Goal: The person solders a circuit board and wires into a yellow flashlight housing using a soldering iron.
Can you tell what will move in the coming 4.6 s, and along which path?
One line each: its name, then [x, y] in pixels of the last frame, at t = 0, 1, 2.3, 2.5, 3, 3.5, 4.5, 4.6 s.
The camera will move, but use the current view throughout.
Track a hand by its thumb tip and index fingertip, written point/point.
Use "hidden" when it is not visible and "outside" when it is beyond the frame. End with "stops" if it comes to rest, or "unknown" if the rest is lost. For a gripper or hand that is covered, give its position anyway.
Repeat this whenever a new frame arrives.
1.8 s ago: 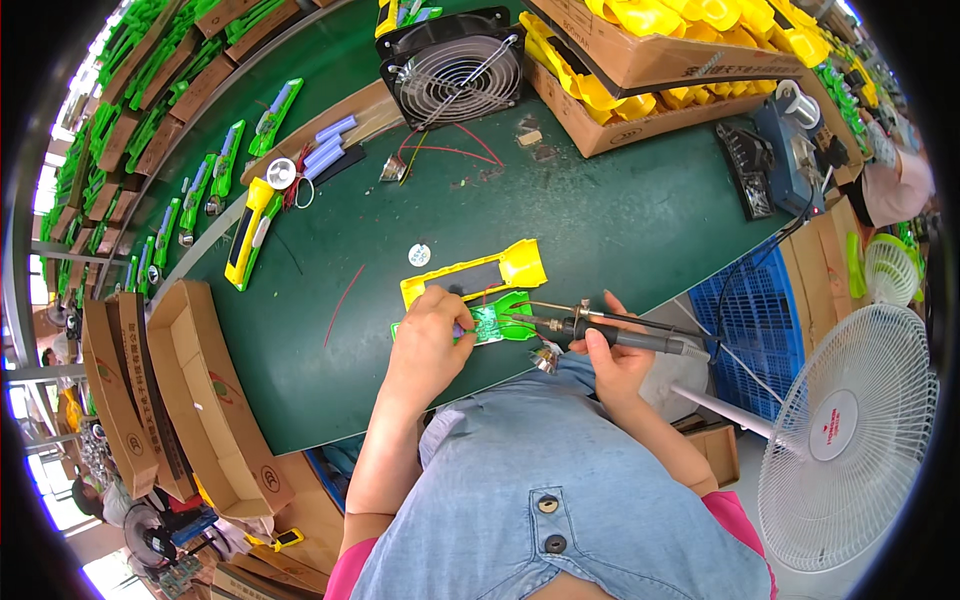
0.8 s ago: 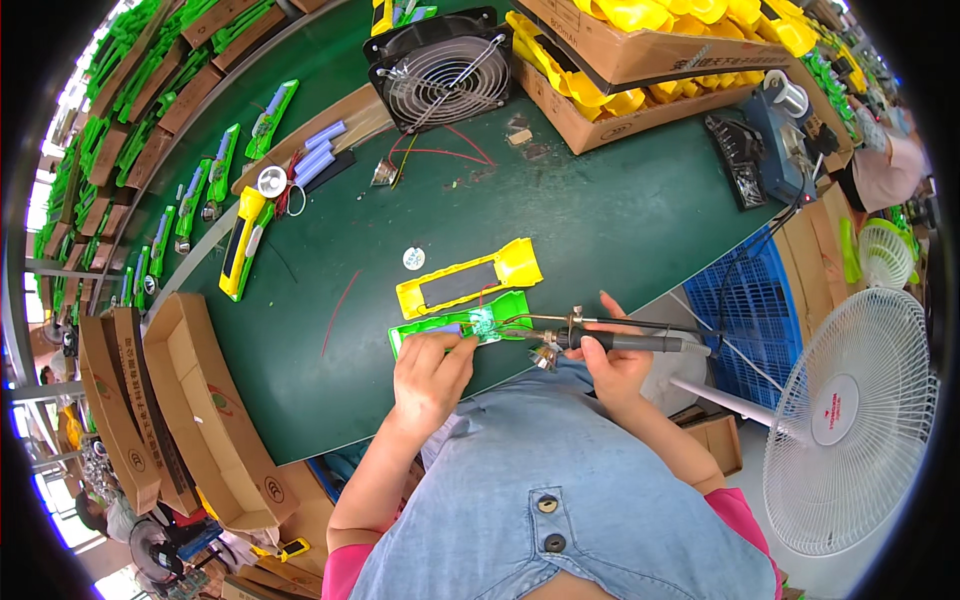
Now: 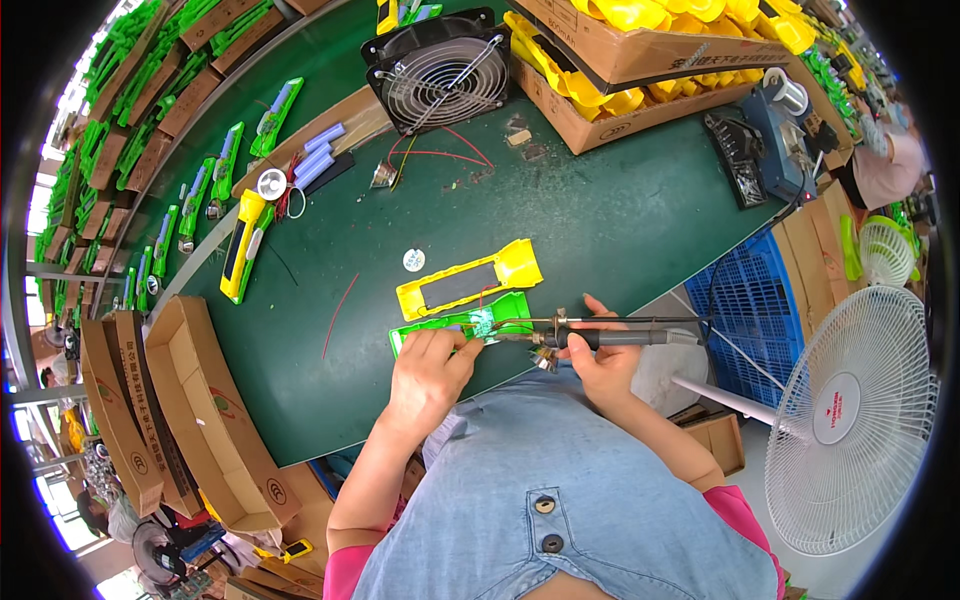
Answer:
soldering iron: [582, 339] [648, 280] [655, 276] [653, 276] [752, 80] outside [540, 300] [544, 294]
yellow flashlight housing half: [470, 280] [457, 282] [256, 60] [281, 68] stops
green flashlight housing with battery and circuit board: [465, 322] [465, 329] [272, 57] [299, 61] stops
green flashlight housing with battery and circuit board: [226, 160] [226, 160] [254, 161] [256, 162] [216, 240] [408, 343] [452, 353] [452, 353]
yellow flashlight housing half: hidden hidden hidden hidden hidden hidden [479, 266] [497, 274]
yellow flashlight housing half: hidden hidden hidden hidden hidden hidden [568, 192] [551, 206]
left hand: [468, 360]/[480, 341] [395, 303]/[399, 276] [259, 118]/[251, 123] [260, 135]/[255, 120] [179, 196]/[171, 167] [340, 329]/[307, 321] [494, 325]/[493, 305] [486, 323]/[489, 309]
right hand: [570, 339]/[578, 321] [638, 283]/[645, 267] [647, 269]/[653, 260] [644, 267]/[651, 258] [697, 47]/[716, 14] outside [555, 302]/[537, 290] [560, 301]/[548, 287]

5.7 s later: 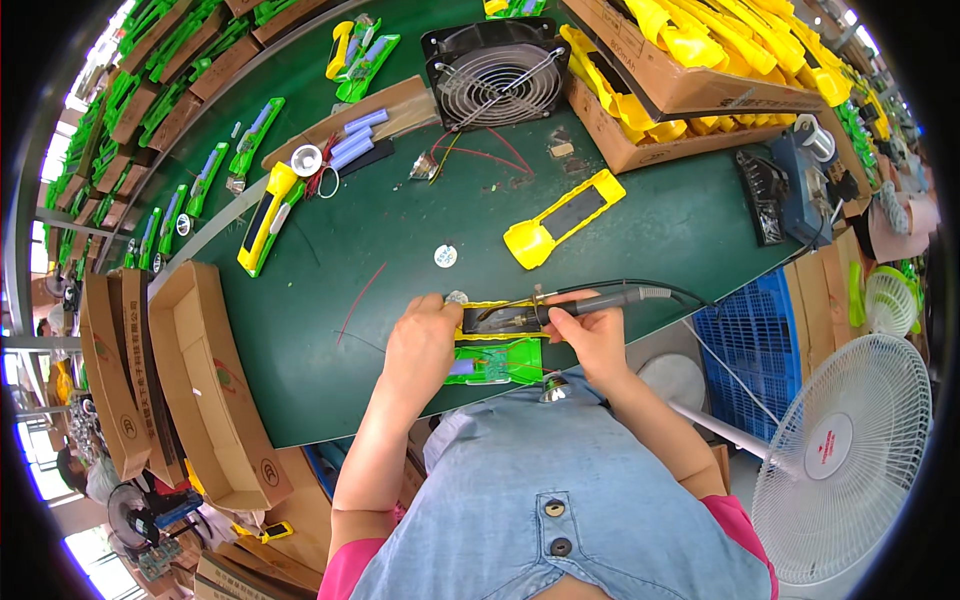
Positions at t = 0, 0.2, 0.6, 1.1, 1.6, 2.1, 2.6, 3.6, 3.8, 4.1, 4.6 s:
soldering iron: [567, 307] [562, 309] [560, 310] [573, 310] [591, 322] [594, 318] [583, 317] [600, 307] [601, 308] [601, 310] [566, 341]
left hand: [455, 323]/[455, 323] [454, 323]/[454, 323] [450, 326]/[453, 323] [452, 323]/[455, 322] [452, 324]/[455, 322] [505, 348]/[511, 323] [515, 355]/[520, 343] [494, 335]/[496, 331] stops
right hand: [556, 312]/[553, 298] [549, 312]/[546, 300] [544, 314]/[543, 302] [563, 316]/[560, 300] [572, 347]/[587, 304] [569, 345]/[587, 300] [562, 335]/[577, 294] [586, 316]/[585, 300] [579, 322]/[580, 304] [583, 321]/[583, 308] [545, 376]/[556, 326]

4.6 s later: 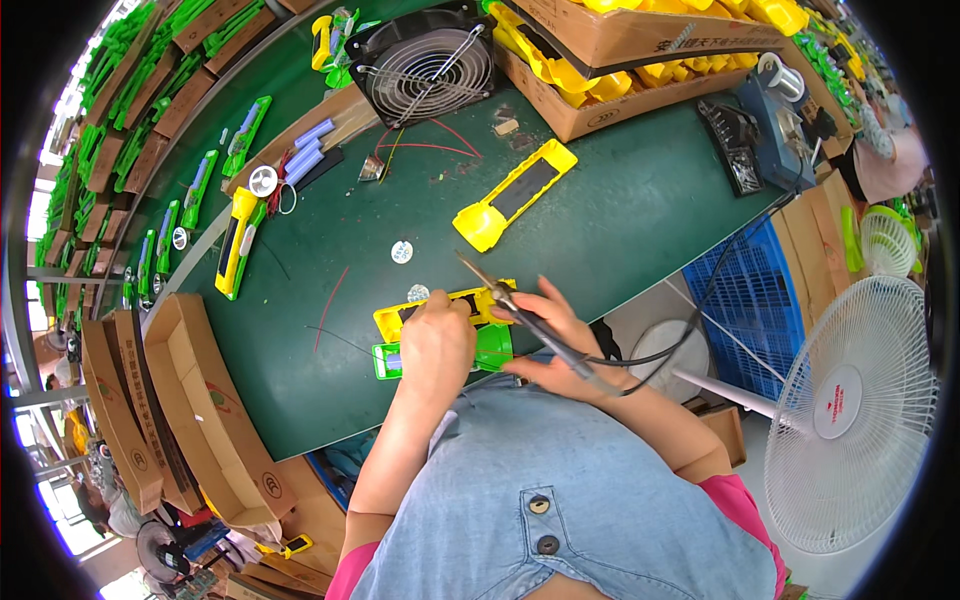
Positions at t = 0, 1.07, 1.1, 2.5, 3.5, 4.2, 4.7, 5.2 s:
soldering iron: [533, 322] [559, 343] [564, 348] [587, 335] [578, 344] [571, 348] [573, 344] [577, 342]
green flashlight housing with battery and circuit board: [444, 352] [451, 338] stops
left hand: [463, 321]/[465, 315] [466, 352]/[462, 346] [464, 352]/[460, 346] [459, 345]/[455, 340] [452, 366]/[457, 353] [456, 368]/[465, 347] [455, 367]/[463, 346] [457, 358]/[464, 346]
right hand: [516, 361]/[517, 308] [534, 354]/[536, 324] [538, 357]/[540, 331] [572, 338]/[577, 319] [562, 348]/[566, 330] [554, 352]/[559, 336] [557, 345]/[565, 330] [560, 345]/[567, 332]

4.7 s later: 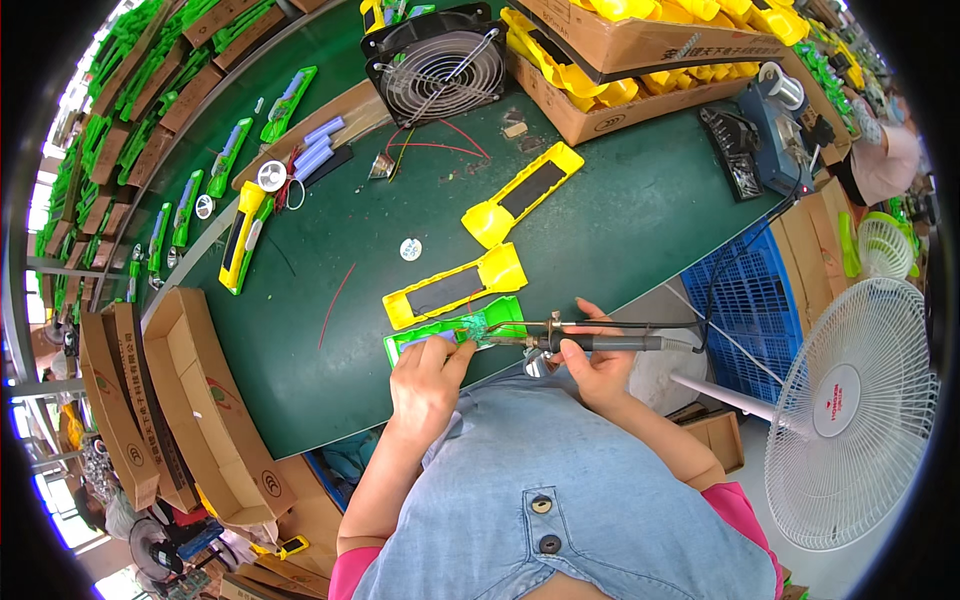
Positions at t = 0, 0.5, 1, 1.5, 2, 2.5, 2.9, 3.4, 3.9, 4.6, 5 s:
soldering iron: [579, 342] [583, 340] [585, 341] [599, 261] [552, 191] [547, 225] [543, 227] [555, 242] [573, 265] [576, 282] [567, 312]
green flashlight housing with battery and circuit board: [456, 331] [456, 331] [456, 331] [456, 332] [482, 338] [264, 77] [290, 71] stops
yellow flashlight housing half: [454, 288] [454, 288] [454, 288] [454, 287] [460, 324] [232, 80] [266, 62] [283, 67] stops
yellow flashlight housing half: [523, 193] [523, 193] [523, 193] [523, 193] [521, 196] [537, 247] [505, 240] [501, 233] [504, 253] [503, 259] [494, 294]
green flashlight housing with battery and circuit board: [288, 102] [288, 102] [288, 102] [288, 102] [288, 102] [288, 102] [288, 102] [312, 70] [436, 331] [440, 334] [458, 344]
left hand: [462, 364]/[470, 343] [463, 355]/[471, 343] [464, 356]/[471, 345] [393, 304]/[396, 283] [447, 365]/[417, 359] [260, 112]/[231, 120] [304, 70]/[283, 80] [327, 71]/[318, 34] [391, 315]/[376, 305] [516, 331]/[522, 324] [437, 303]/[441, 297]
right hand: [563, 343]/[571, 329] [566, 343]/[572, 330] [574, 343]/[579, 326] [580, 273]/[583, 251] [559, 191]/[536, 162] [558, 234]/[536, 211] [564, 236]/[534, 212] [566, 251]/[549, 224] [566, 269]/[560, 243] [564, 287]/[564, 258] [556, 316]/[555, 291]

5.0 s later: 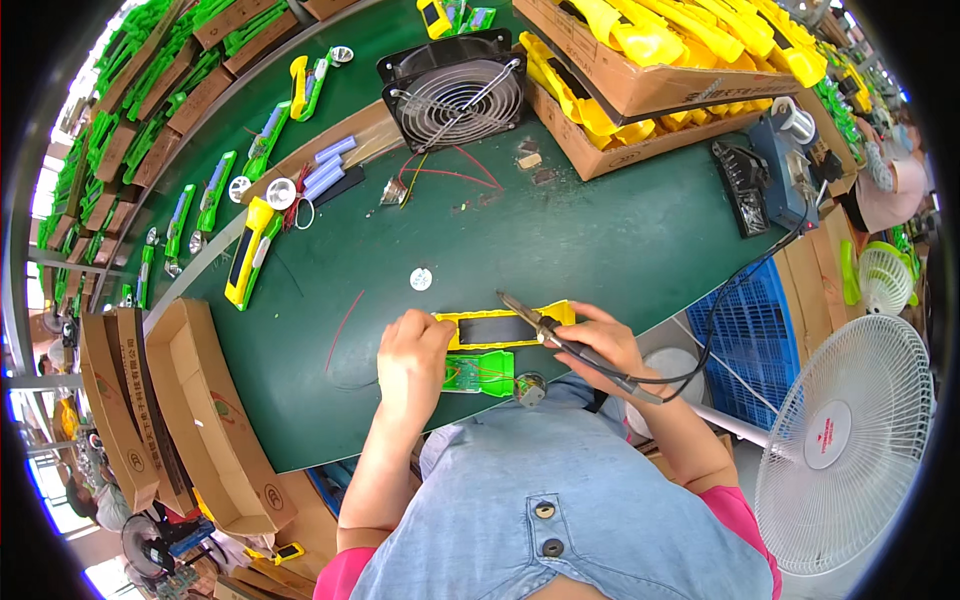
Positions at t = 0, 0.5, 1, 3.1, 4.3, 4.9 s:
soldering iron: [573, 346] [559, 316] [553, 318] [594, 329] [584, 328] [590, 317]
yellow flashlight housing half: [502, 327] [495, 329] [493, 330] [504, 328] [504, 328] [471, 330]
green flashlight housing with battery and circuit board: [465, 372] [465, 372] [465, 372] [465, 372] [446, 372] [460, 370]
left hand: [446, 333]/[450, 327] [449, 330]/[449, 330] [450, 331]/[451, 330] [445, 334]/[448, 332] [482, 373]/[487, 366] [485, 336]/[487, 333]
right hand: [561, 350]/[562, 327] [547, 317]/[547, 307] [540, 322]/[540, 310] [572, 337]/[579, 318] [564, 350]/[571, 306] [573, 331]/[579, 307]

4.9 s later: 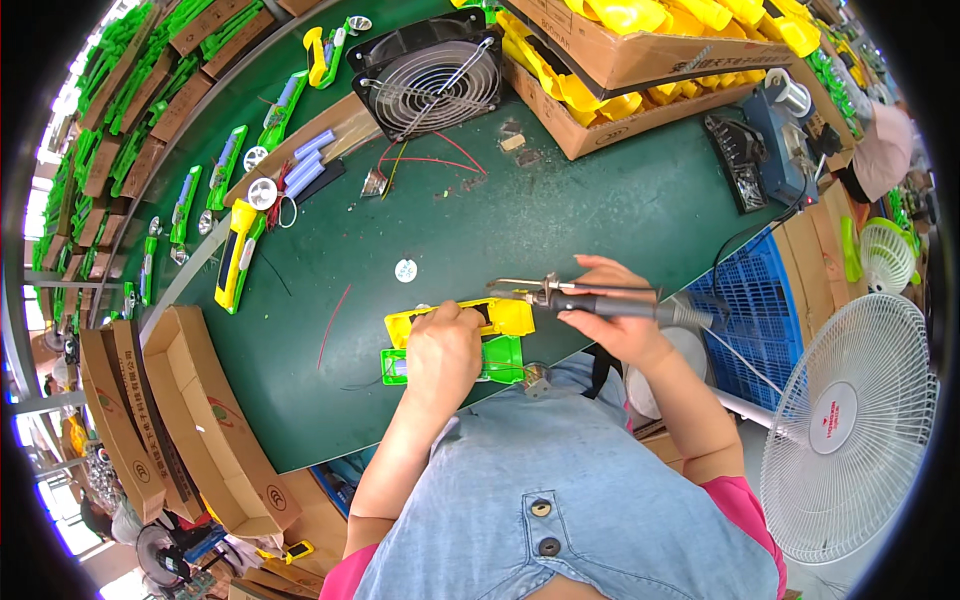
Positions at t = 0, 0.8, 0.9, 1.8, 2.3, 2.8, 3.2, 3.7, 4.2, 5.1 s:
soldering iron: [582, 303] [574, 289] [575, 290] [524, 334] [522, 334] [540, 307] [594, 353] [585, 344] [597, 340] [589, 341]
yellow flashlight housing half: [462, 319] [461, 317] [461, 317] [461, 313] [459, 314] [461, 291] stops
green flashlight housing with battery and circuit board: [451, 361] [451, 361] [451, 361] [453, 359] [460, 359] [468, 331] stops
left hand: [476, 325]/[478, 323] [473, 324]/[477, 320] [474, 325]/[478, 321] [473, 323]/[477, 318] [418, 334]/[409, 341] [480, 342]/[478, 336] [473, 349]/[468, 345] [469, 346]/[464, 344] [468, 346]/[465, 344] [380, 369]/[384, 350]
right hand: [565, 318]/[571, 293] [560, 299]/[559, 287] [562, 301]/[561, 289] [510, 384]/[516, 312] [511, 382]/[514, 316] [523, 347]/[519, 280] [574, 360]/[582, 342] [569, 347]/[578, 327] stops

